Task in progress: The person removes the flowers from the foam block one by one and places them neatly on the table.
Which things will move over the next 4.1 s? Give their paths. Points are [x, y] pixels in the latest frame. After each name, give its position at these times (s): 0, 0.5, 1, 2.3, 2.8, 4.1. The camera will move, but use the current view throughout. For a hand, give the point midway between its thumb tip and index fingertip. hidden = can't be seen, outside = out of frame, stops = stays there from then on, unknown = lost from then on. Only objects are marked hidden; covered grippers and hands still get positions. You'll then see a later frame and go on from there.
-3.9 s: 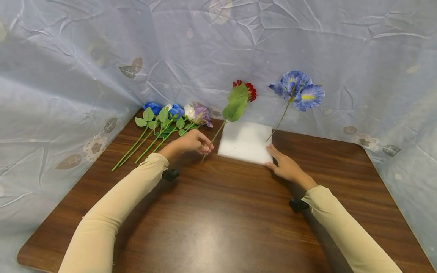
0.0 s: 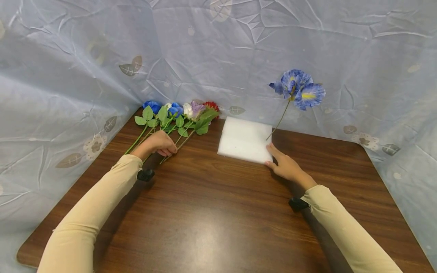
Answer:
left hand: [176, 151] [175, 152] [176, 152] [177, 150] [180, 143] [246, 126]

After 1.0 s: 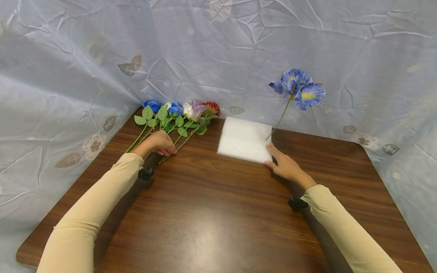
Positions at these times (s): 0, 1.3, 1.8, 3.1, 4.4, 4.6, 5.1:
left hand: [176, 152] [177, 149] [180, 143] [245, 126] [276, 125] stops

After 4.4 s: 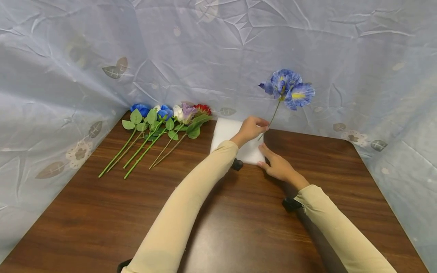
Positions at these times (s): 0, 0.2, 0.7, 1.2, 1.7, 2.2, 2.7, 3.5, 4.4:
blue iris with yellow markings: [281, 99] [281, 98] [281, 101] [276, 98] [269, 96] [269, 93] [266, 84] [269, 85] [244, 84]
left hand: [268, 126] [268, 126] [269, 127] [267, 126] [266, 124] [266, 123] [266, 117] [265, 119] [237, 121]

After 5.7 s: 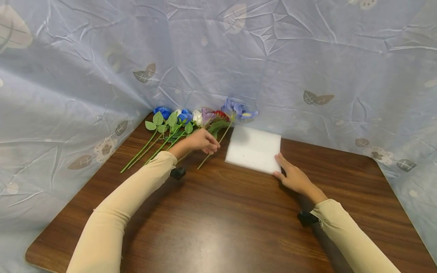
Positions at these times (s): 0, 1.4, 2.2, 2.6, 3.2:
blue iris with yellow markings: [233, 119] [220, 128] [220, 133] stops
left hand: [218, 147] [208, 151] [204, 152] stops

